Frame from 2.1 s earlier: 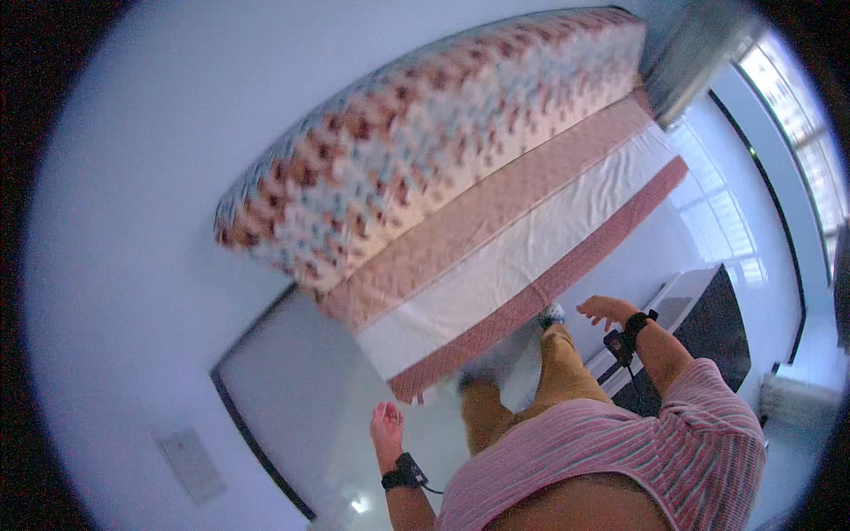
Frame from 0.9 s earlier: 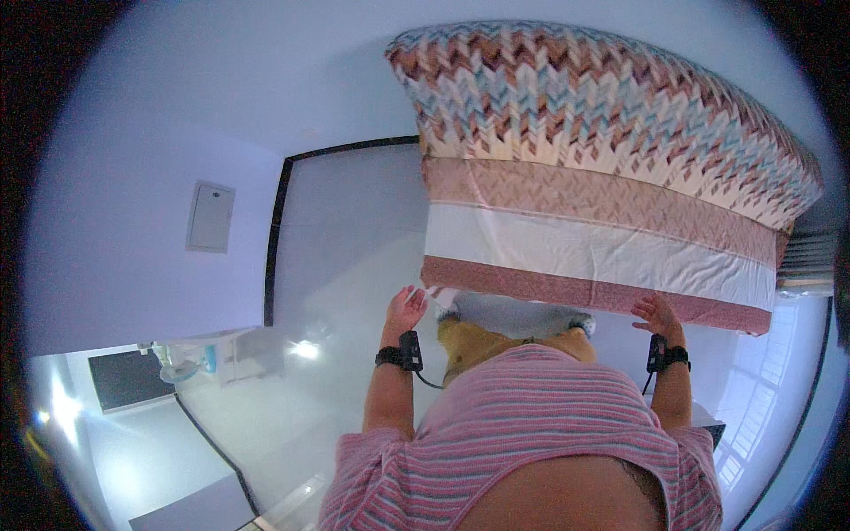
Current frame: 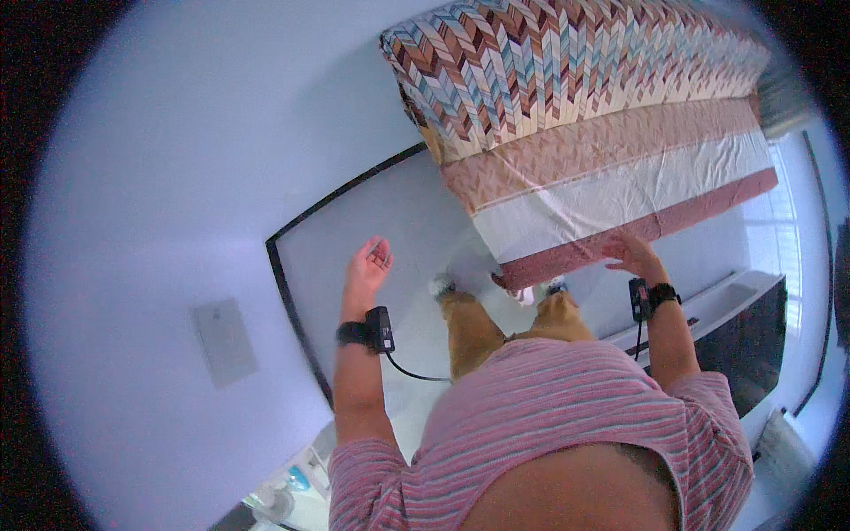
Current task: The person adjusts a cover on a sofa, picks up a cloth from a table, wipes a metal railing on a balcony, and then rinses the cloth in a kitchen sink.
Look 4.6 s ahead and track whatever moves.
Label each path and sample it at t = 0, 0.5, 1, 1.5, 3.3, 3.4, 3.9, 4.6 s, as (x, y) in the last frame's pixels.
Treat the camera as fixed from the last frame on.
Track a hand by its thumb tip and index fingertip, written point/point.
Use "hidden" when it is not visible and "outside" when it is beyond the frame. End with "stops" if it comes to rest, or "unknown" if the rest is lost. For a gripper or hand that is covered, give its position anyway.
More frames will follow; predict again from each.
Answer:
patterned sofa cover: (598, 139) (598, 139) (598, 139) (598, 139) (564, 148) (573, 146) (586, 133) (597, 122)
left hand: (370, 241)/(376, 240) (355, 191)/(359, 193) (433, 169)/(435, 171) (453, 179)/(451, 170) (490, 177)/(505, 155) (480, 179)/(489, 151) (471, 183)/(481, 147) (489, 197)/(500, 164)
right hand: (621, 234)/(611, 239) (551, 281)/(540, 281) (538, 281)/(529, 278) (480, 219)/(479, 228) (499, 290)/(504, 302) (503, 298)/(512, 307) (500, 303)/(502, 303) (495, 306)/(502, 312)

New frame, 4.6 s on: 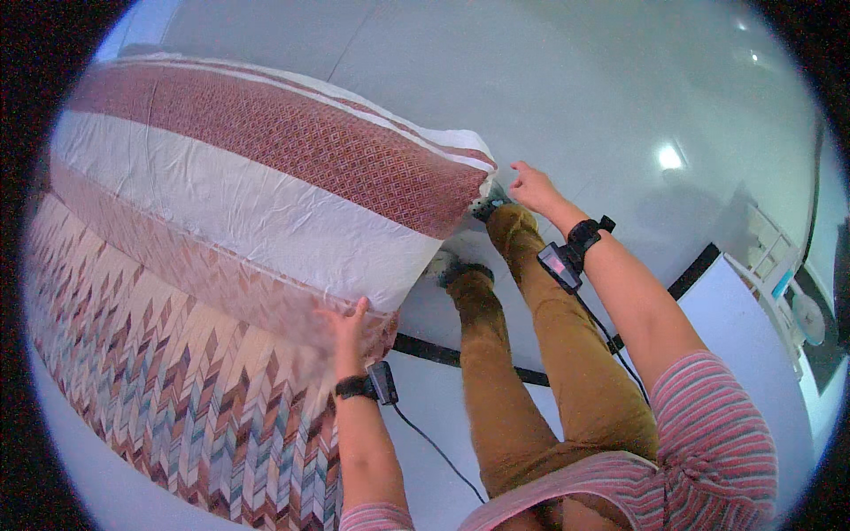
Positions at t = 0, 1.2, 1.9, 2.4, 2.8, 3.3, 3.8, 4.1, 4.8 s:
patterned sofa cover: (179, 259) (172, 251) (128, 238) stops
left hand: (363, 300)/(317, 315) (350, 303)/(334, 308) (377, 335)/(383, 325) (336, 454)/(325, 433) (357, 436)/(360, 425) (437, 392)/(442, 367) (479, 327)/(470, 316) (633, 110)/(604, 110) unknown
right hand: (511, 191)/(512, 163) (483, 255)/(487, 245) (538, 253)/(532, 236) (651, 386)/(632, 359) (740, 438)/(727, 415) (796, 341)/(791, 335) unknown

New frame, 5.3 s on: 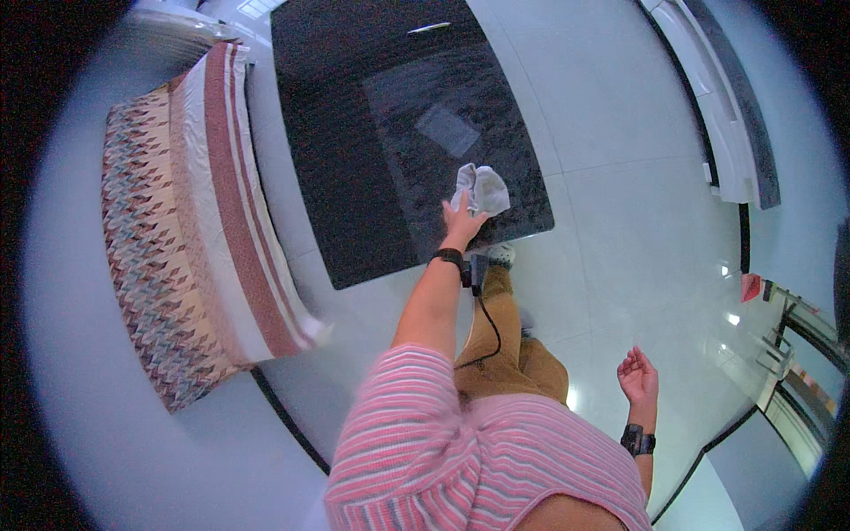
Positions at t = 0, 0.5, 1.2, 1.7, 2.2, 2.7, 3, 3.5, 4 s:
light gray cloth: (479, 190) (471, 207) (499, 328) (662, 382) (660, 379) (682, 379) (683, 373) (722, 293) (756, 208)
left hand: (484, 216)/(463, 190) (473, 226)/(476, 220) (472, 334)/(473, 325) (649, 375)/(658, 354) (615, 381)/(618, 352) (627, 385)/(639, 356) (613, 361)/(626, 333) (675, 279)/(676, 252) (749, 171)/(737, 147)
right hand: (641, 354)/(637, 348) (647, 323)/(640, 319) (669, 296)/(660, 294) (667, 365)/(646, 347) (679, 359)/(671, 337) (707, 350)/(693, 337) (713, 353)/(700, 353) (736, 277)/(726, 277) (755, 183)/(745, 183)

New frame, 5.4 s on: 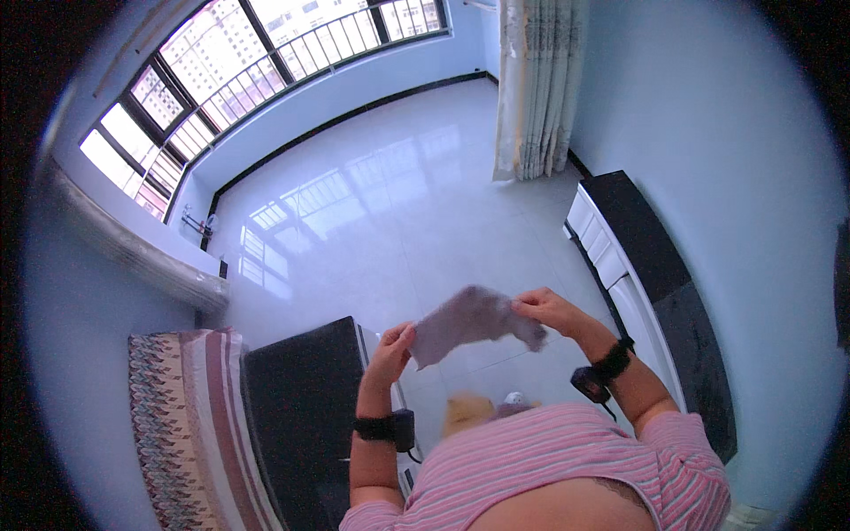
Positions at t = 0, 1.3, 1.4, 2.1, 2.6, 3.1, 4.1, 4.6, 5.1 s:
light gray cloth: (471, 320) (411, 110) (417, 107) (401, 94) stops
cream floral curtain: (537, 82) (537, 82) (537, 82) (537, 82) (508, 49) (506, 49) (533, 64) stops
left hand: (412, 326)/(424, 325) (403, 113)/(410, 115) (407, 107)/(413, 113) (394, 86)/(399, 93) stops
right hand: (515, 304)/(513, 316) (421, 104)/(411, 106) (426, 99)/(417, 101) (512, 79)/(516, 86) (517, 68)/(519, 73) (515, 69)/(522, 76) (544, 87)/(547, 95) (542, 90)/(543, 96) (525, 93)/(527, 99)

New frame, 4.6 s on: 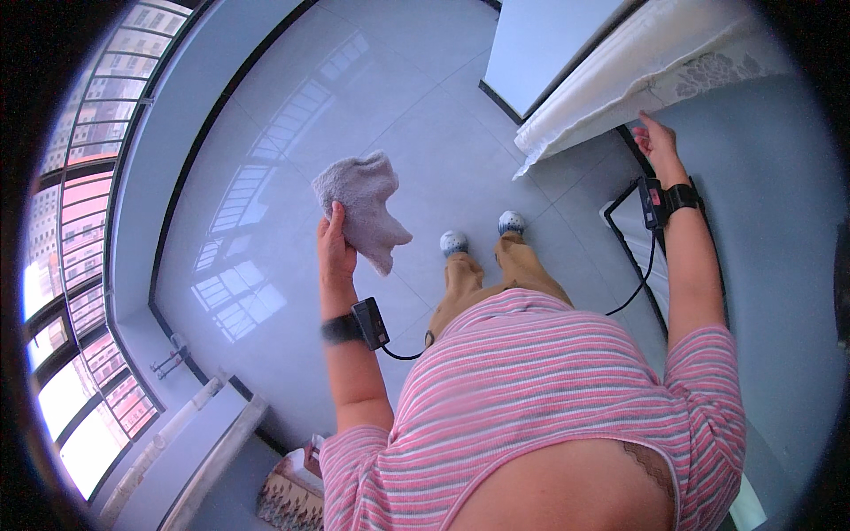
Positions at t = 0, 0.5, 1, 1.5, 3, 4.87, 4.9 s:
light gray cloth: (361, 204) (357, 203) (355, 198) (347, 204) (329, 168) hidden hidden
left hand: (335, 204)/(349, 198) (330, 202)/(345, 197) (325, 197)/(338, 190) (321, 204)/(331, 196) (303, 163)/(325, 159) outside outside
right hand: (641, 111)/(639, 123) (614, 124)/(615, 133) (610, 134)/(610, 141) (602, 138)/(601, 144) (524, 74)/(520, 73) unknown

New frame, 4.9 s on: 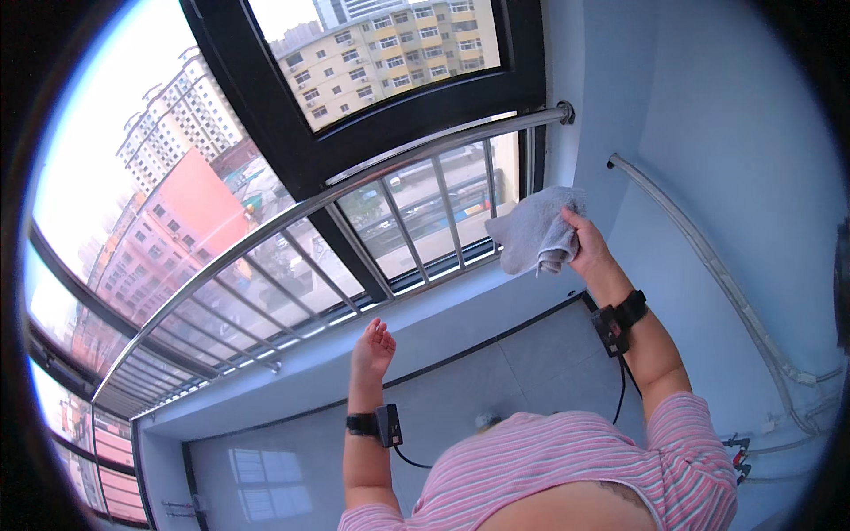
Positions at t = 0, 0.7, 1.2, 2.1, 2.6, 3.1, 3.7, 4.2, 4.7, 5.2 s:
light gray cloth: (534, 231) (534, 120) (427, 150) (308, 203) (231, 248) (179, 304) (147, 333) (133, 345) (118, 359) (109, 374)
left hand: (369, 327)/(375, 322) (369, 296)/(373, 294) (384, 277)/(387, 273) (314, 373)/(315, 368) (266, 440)/(267, 436) (233, 454)/(233, 450) (198, 451)/(199, 448) (170, 457)/(171, 454) (164, 468)/(164, 466) (143, 460)/(144, 459)
right hand: (561, 210)/(548, 206) (527, 119)/(537, 109) (435, 165)/(416, 152) (311, 202)/(288, 201) (234, 247)/(215, 249) (179, 307)/(171, 304) (146, 336)/(142, 332) (132, 349)/(129, 344) (119, 363)/(116, 358) (108, 377)/(106, 374)

